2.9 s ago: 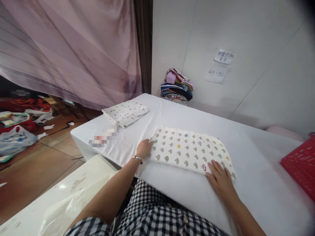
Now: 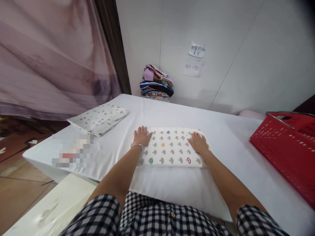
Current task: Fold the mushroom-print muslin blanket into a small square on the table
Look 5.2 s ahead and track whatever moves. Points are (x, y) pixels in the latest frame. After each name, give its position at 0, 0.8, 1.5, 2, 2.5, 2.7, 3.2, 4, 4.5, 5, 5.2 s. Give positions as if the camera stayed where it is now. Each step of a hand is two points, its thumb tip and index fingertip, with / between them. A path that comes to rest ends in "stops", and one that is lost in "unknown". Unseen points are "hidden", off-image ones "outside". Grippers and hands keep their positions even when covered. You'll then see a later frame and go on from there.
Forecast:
mushroom-print muslin blanket: (171, 146) (169, 146) (188, 144) (189, 143) (192, 143) (192, 143) (192, 142) (177, 140) stops
left hand: (151, 133)/(146, 128) (139, 143)/(135, 145) (187, 121)/(183, 124) (207, 139)/(202, 143) (187, 149)/(185, 145) (191, 150)/(189, 145) (184, 163)/(188, 153) (181, 156)/(179, 152) (179, 154)/(177, 155) (179, 158)/(178, 158) (181, 159)/(180, 158)
right hand: (189, 139)/(191, 133) (173, 146)/(174, 139) (187, 136)/(181, 133) (208, 143)/(196, 139) (202, 142)/(200, 139) (206, 141)/(204, 135) (208, 143)/(207, 145) (204, 141)/(197, 137) (205, 139)/(198, 136) (203, 144)/(197, 141) (203, 143)/(197, 141)

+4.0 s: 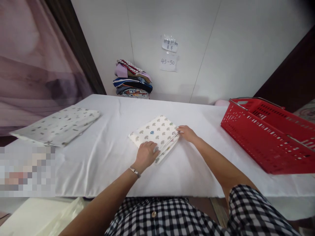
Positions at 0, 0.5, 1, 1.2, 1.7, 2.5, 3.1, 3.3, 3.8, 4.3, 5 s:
left hand: (159, 151)/(158, 147) (158, 149)/(156, 151) (157, 154)/(157, 154) (159, 154)/(159, 153) (160, 152)/(163, 144) (160, 155)/(165, 153) (162, 163)/(167, 155) (160, 172)/(165, 161) (133, 142)/(131, 133) (131, 139)/(134, 135) (151, 144)/(152, 137)
right hand: (182, 133)/(176, 130) (182, 131)/(176, 129) (182, 135)/(176, 134) (181, 135)/(176, 134) (175, 138)/(172, 137) (180, 138)/(176, 137) (163, 139)/(162, 132) (163, 138)/(162, 134) (155, 166)/(146, 154) (155, 163)/(147, 155) (161, 163)/(155, 157)

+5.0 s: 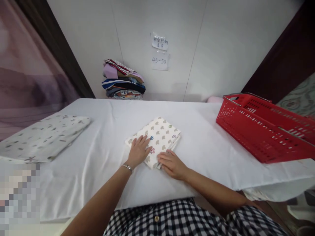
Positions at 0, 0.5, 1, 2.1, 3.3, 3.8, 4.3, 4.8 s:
mushroom-print muslin blanket: (156, 141) (154, 143) (153, 143) (156, 142) (144, 143) (141, 144) stops
left hand: (151, 147)/(151, 140) (161, 154)/(158, 144) (162, 155)/(159, 145) (145, 141)/(135, 134) (126, 140)/(120, 136) (162, 157)/(161, 149) (165, 150)/(161, 140) (160, 136)/(159, 136)
right hand: (163, 167)/(157, 161) (148, 129)/(150, 121) (154, 127)/(156, 121) (168, 131)/(169, 125) (158, 159)/(155, 154) (169, 138)/(166, 136) (168, 137)/(164, 136) (167, 136)/(164, 134)

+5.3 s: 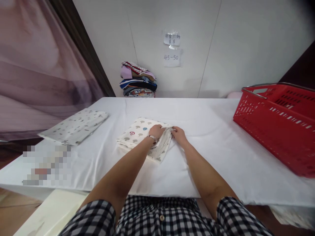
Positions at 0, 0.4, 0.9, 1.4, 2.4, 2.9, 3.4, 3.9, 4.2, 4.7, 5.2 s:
left hand: (164, 129)/(163, 130) (164, 129)/(163, 130) (167, 128)/(164, 131) (150, 119)/(150, 118) (143, 117)/(141, 118) (144, 115)/(141, 118) (169, 134)/(169, 126) (166, 134)/(166, 127) (168, 138)/(167, 127) (166, 135)/(168, 127) (166, 134)/(169, 125)

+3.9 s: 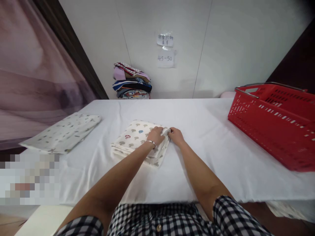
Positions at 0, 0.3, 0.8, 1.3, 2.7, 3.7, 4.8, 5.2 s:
left hand: (162, 136)/(163, 129) (164, 140)/(164, 128) (162, 137)/(164, 129) (163, 136)/(165, 126) (162, 140)/(166, 132) (162, 143)/(162, 138) (166, 144)/(165, 142) (160, 148)/(163, 135)
right hand: (169, 133)/(167, 132) (169, 131)/(167, 132) (169, 131)/(167, 131) (169, 130)/(167, 130) (172, 131)/(171, 126) (172, 131)/(170, 128) stops

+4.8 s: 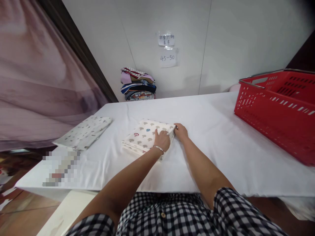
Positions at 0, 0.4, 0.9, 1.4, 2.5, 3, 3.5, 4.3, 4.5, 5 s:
left hand: (170, 140)/(169, 138) (163, 144)/(167, 132) (166, 147)/(167, 141) (164, 147)/(164, 142) (162, 151)/(165, 143) (148, 155)/(149, 149) (133, 146)/(136, 143) (133, 147)/(138, 144) (132, 145)/(137, 145) (132, 148)/(137, 146)
right hand: (176, 128)/(173, 125) (176, 128)/(173, 125) (176, 128)/(173, 124) (176, 128)/(174, 123) (176, 129)/(173, 126) (152, 147)/(150, 146) (150, 154)/(151, 154) (151, 154)/(152, 156) (151, 156)/(151, 155) (150, 158)/(151, 157)

